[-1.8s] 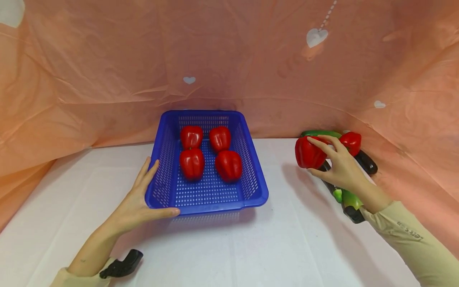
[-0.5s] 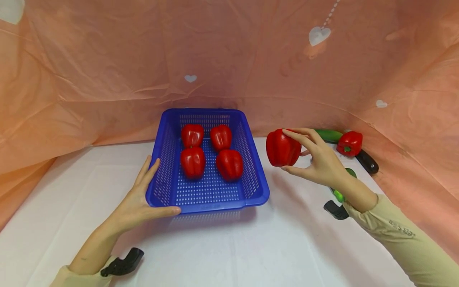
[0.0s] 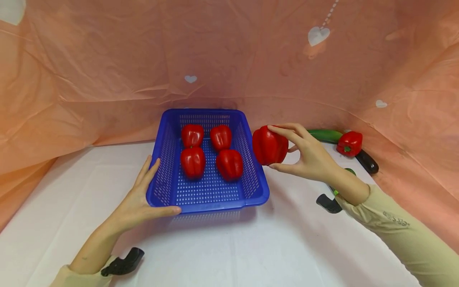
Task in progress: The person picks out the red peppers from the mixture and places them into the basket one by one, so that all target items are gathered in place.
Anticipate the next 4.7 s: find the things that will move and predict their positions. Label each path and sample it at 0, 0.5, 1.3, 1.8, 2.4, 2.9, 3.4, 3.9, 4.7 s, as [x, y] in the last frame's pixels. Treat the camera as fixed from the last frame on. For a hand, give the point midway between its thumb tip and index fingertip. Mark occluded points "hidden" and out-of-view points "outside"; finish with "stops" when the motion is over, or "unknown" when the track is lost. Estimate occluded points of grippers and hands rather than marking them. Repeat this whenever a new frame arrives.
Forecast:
red bell pepper: [270, 145] [252, 150] [225, 160] [213, 169] [204, 181] [199, 184] [195, 187] stops
right hand: [270, 148] [249, 153] [221, 162] [206, 170] [197, 183] [191, 185] [187, 188] [193, 174] [210, 158]

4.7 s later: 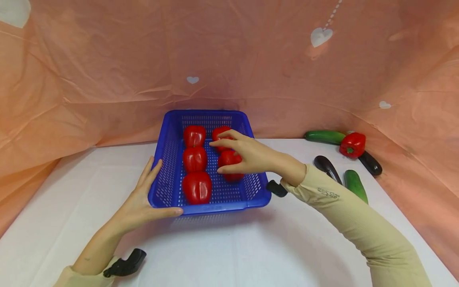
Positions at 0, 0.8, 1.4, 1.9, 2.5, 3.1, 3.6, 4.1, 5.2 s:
right hand: [212, 159] [239, 155] [261, 152] [276, 153] [291, 150] [299, 150] [307, 147] [314, 145] [331, 134]

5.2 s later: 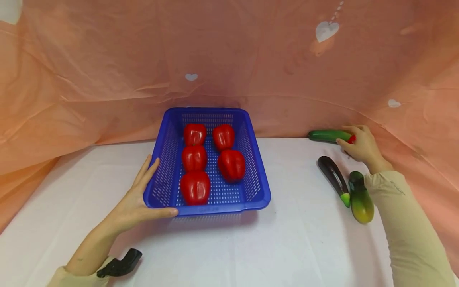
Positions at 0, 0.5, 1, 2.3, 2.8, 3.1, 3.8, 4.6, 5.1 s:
red bell pepper: [354, 142] [355, 145] [354, 146] [343, 150] [338, 149] [338, 148] [338, 144] [335, 144] [328, 144]
right hand: [336, 134] [347, 136] [347, 139] [345, 147] [336, 148] [335, 148] [335, 145] [332, 145] [327, 144]

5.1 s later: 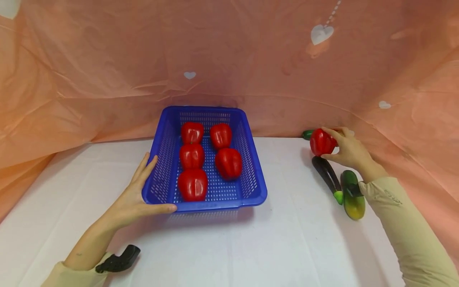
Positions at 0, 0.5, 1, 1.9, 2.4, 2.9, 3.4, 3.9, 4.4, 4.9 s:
red bell pepper: [323, 143] [315, 142] [306, 145] [293, 148] [282, 150] [270, 152] [259, 157] [248, 166] [241, 177] [236, 181]
right hand: [321, 144] [313, 144] [304, 147] [291, 152] [283, 153] [272, 155] [261, 159] [247, 168] [239, 177] [232, 179]

